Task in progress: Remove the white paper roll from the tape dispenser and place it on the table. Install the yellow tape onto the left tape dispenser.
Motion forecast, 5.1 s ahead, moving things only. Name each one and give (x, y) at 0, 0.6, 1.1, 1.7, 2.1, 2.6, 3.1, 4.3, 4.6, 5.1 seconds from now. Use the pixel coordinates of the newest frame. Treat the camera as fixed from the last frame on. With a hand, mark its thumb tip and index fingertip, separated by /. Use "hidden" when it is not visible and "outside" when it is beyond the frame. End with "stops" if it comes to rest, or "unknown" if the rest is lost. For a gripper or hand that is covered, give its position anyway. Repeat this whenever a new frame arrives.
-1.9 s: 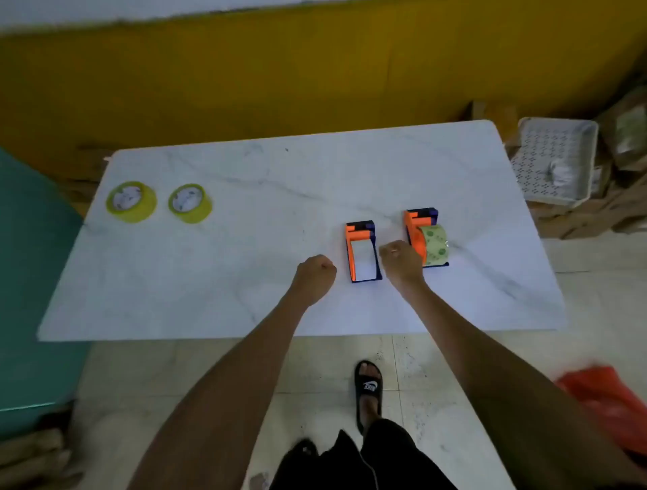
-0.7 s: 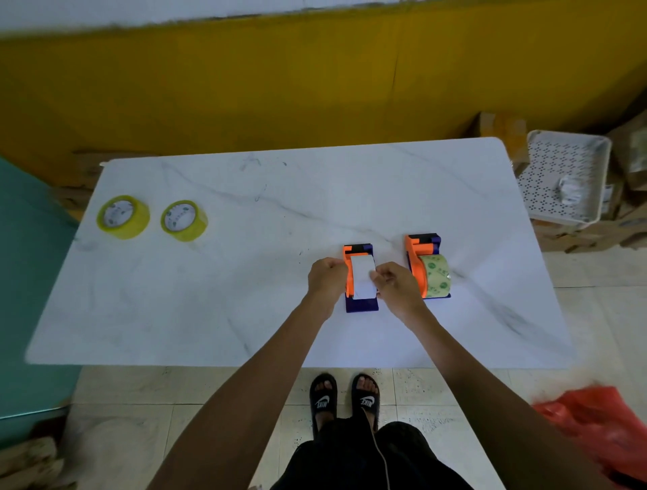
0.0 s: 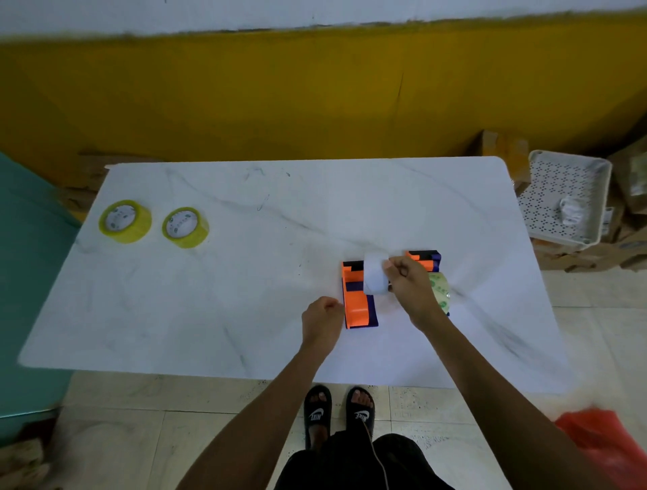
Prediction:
white paper roll: (376, 274) (253, 251) (143, 252) (180, 228) (211, 213) (221, 221) stops
yellow tape roll: (185, 227) (185, 227) (185, 227) (185, 227) (185, 227) (185, 227) (185, 225) (226, 190) (285, 221) (380, 259)
left hand: (337, 308)/(344, 307) (214, 258)/(225, 257) (132, 256)/(134, 262) (172, 231)/(159, 236) (218, 220)/(204, 222) (221, 241)/(222, 237) (180, 236)/(184, 242) (217, 179)/(222, 182) (289, 215)/(291, 216) (361, 252)/(367, 260)
right hand: (385, 262)/(383, 271) (260, 239)/(258, 250) (148, 242)/(143, 250) (188, 222)/(181, 224) (237, 218)/(233, 221) (237, 224)/(235, 227) (239, 222)/(238, 225) (222, 177)/(219, 183) (291, 213)/(289, 220) (394, 254)/(389, 260)

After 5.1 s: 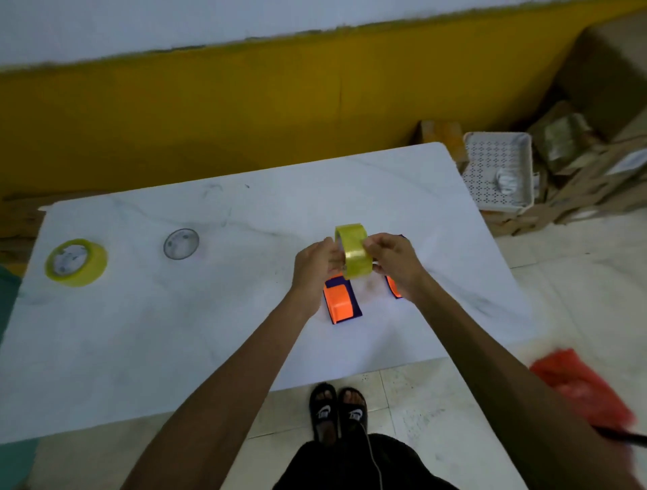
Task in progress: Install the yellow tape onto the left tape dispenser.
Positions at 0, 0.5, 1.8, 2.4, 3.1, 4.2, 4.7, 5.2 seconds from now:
yellow tape roll: (353, 251) (363, 290) (340, 302) (340, 300) (331, 299) (325, 303) (324, 306) (326, 314)
orange and blue tape dispenser: (340, 296) (336, 289) (337, 291) (335, 287) (331, 288) (327, 293) (323, 297) (324, 301)
left hand: (334, 246)/(342, 253) (332, 309)/(330, 303) (336, 291)/(324, 315) (332, 283)/(322, 307) (343, 304)/(316, 303) (336, 309)/(309, 290) (344, 304)/(307, 300) (309, 303)/(313, 316)
right hand: (365, 242)/(362, 249) (372, 281)/(370, 287) (329, 275)/(336, 280) (346, 267)/(344, 273) (339, 254)/(338, 259) (340, 251)/(344, 255) (337, 245)/(337, 252) (338, 246)/(337, 252)

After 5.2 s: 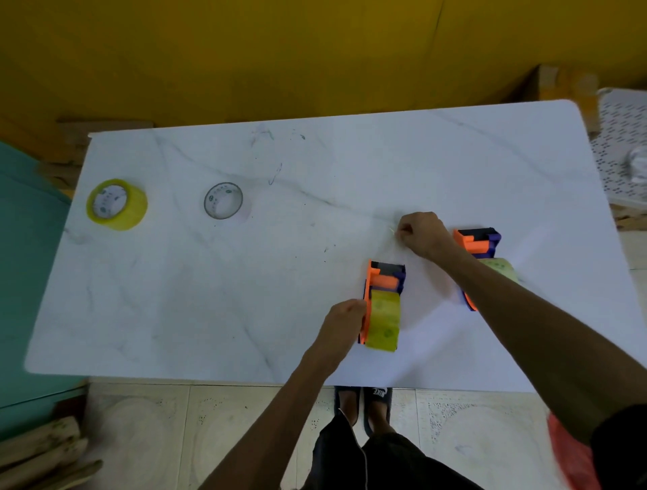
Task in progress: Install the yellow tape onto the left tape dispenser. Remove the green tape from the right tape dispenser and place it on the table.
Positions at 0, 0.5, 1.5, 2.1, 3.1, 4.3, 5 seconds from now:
yellow tape roll: (383, 320) (388, 295) (401, 277) stops
green patterned tape roll: (500, 272) (500, 272) (500, 272) (500, 272) (500, 286) (553, 283) (505, 225)
orange and blue tape dispenser: (382, 302) (392, 273) (391, 263) (396, 266) stops
left hand: (364, 302)/(366, 318) (368, 279)/(369, 304) (373, 265)/(380, 282) (382, 272)/(395, 281) (479, 286)/(493, 286) (486, 282)/(492, 281) (466, 218)/(479, 222)
right hand: (406, 231)/(403, 237) (408, 240)/(395, 238) (437, 232)/(411, 258) (429, 252)/(407, 276) (524, 273)/(512, 283) (586, 275)/(568, 279) (539, 208)/(526, 213)

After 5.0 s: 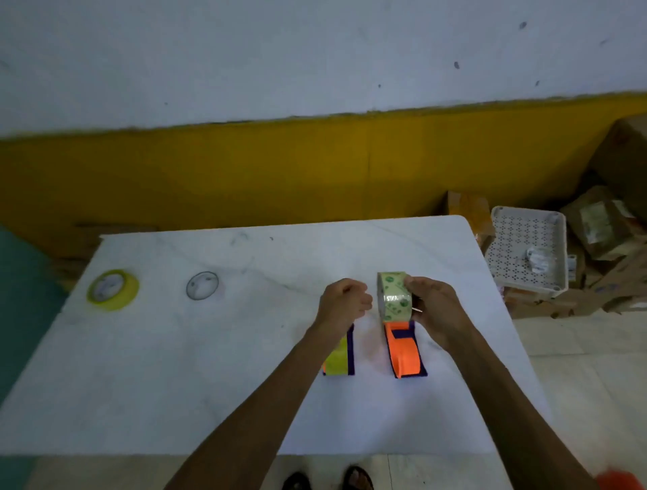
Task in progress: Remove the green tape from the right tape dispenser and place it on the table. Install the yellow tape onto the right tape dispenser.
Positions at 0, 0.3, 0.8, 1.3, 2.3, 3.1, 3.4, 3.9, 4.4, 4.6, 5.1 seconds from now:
yellow tape roll: (113, 289) (113, 289) (113, 289) (113, 289) (113, 289) (119, 289) (115, 285) (101, 271) (141, 270) (165, 271) (229, 278)
green patterned tape roll: (394, 296) (284, 292) (138, 316) (138, 312) (154, 283) (157, 292) stops
left hand: (361, 290)/(370, 292) (271, 288)/(282, 292) (112, 315)/(128, 314) (113, 310)/(120, 309) (139, 281)/(129, 288) (102, 314)/(111, 299) (105, 295)/(106, 291) (84, 264)/(85, 265) (121, 257)/(131, 261) (149, 259)/(154, 264) (224, 268)/(228, 271)
right hand: (406, 283)/(399, 286) (291, 277)/(283, 284) (129, 306)/(119, 311) (127, 301)/(127, 300) (154, 280)/(158, 285) (163, 283)/(160, 288) (165, 284)/(163, 290) (93, 260)/(99, 266) (123, 258)/(129, 264) (153, 261)/(158, 265) (225, 269)/(226, 273)

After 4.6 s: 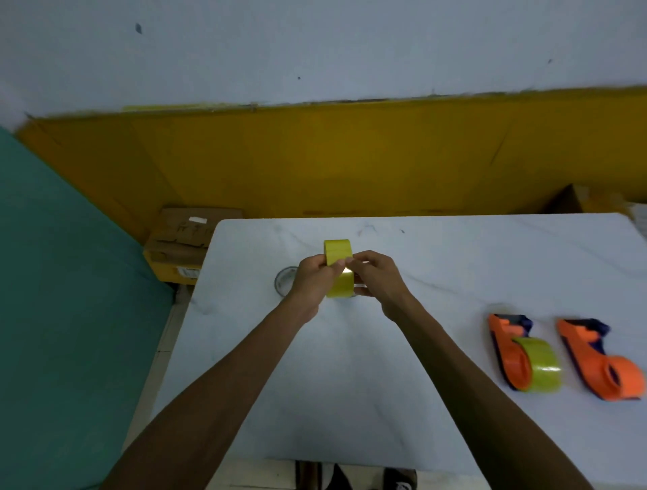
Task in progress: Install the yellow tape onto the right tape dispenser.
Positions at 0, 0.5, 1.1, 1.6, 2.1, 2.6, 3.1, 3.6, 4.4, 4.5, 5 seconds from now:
yellow tape roll: (339, 268) (421, 280) (574, 315) outside outside outside (628, 367) (615, 368) (614, 369) (612, 368) (616, 357)
orange and blue tape dispenser: (598, 358) (598, 358) (598, 358) (598, 358) (598, 358) (584, 357) (592, 352) (592, 355) (592, 354) (593, 354) (587, 348)
left hand: (346, 256)/(346, 262) (441, 271)/(437, 274) (597, 312)/(596, 318) outside outside (596, 359)/(617, 369) (631, 345)/(624, 355) (628, 349)/(628, 368) (633, 344)/(625, 368) (634, 343)/(628, 367) outside/(603, 355)
right hand: (349, 258)/(346, 263) (445, 273)/(437, 276) (607, 314)/(592, 316) outside outside outside outside (633, 330)/(620, 330) (604, 322)/(615, 329) (603, 321)/(604, 326) (603, 318)/(606, 321)

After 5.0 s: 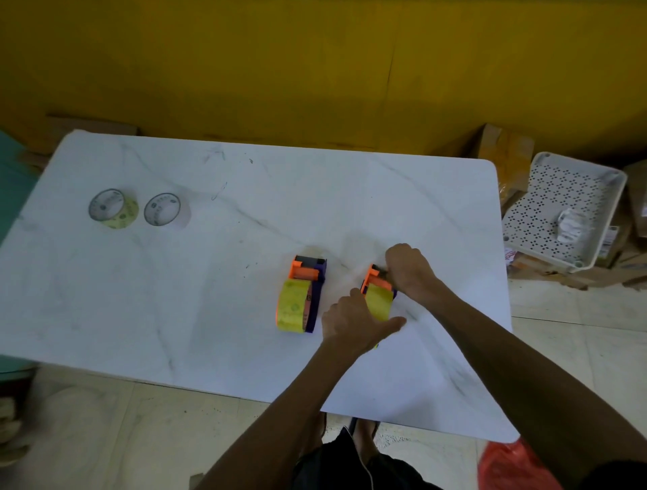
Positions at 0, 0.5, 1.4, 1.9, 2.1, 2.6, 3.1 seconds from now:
yellow tape roll: (377, 307) (378, 313) (367, 314) (364, 308) (361, 310) (362, 294) (363, 303)
orange and blue tape dispenser: (377, 297) (379, 301) (369, 306) (370, 299) (370, 298) (374, 284) (365, 296)
left hand: (403, 319)/(360, 304) (402, 324)/(357, 312) (377, 332)/(352, 317) (375, 322)/(351, 314) (374, 321)/(350, 312) (371, 300)/(351, 299) (385, 303)/(353, 307)
right hand: (395, 270)/(396, 273) (399, 257)/(401, 265) (385, 248)/(390, 253) (399, 254)/(404, 260) (401, 260)/(405, 268) (389, 267)/(377, 266) (384, 260)/(375, 304)

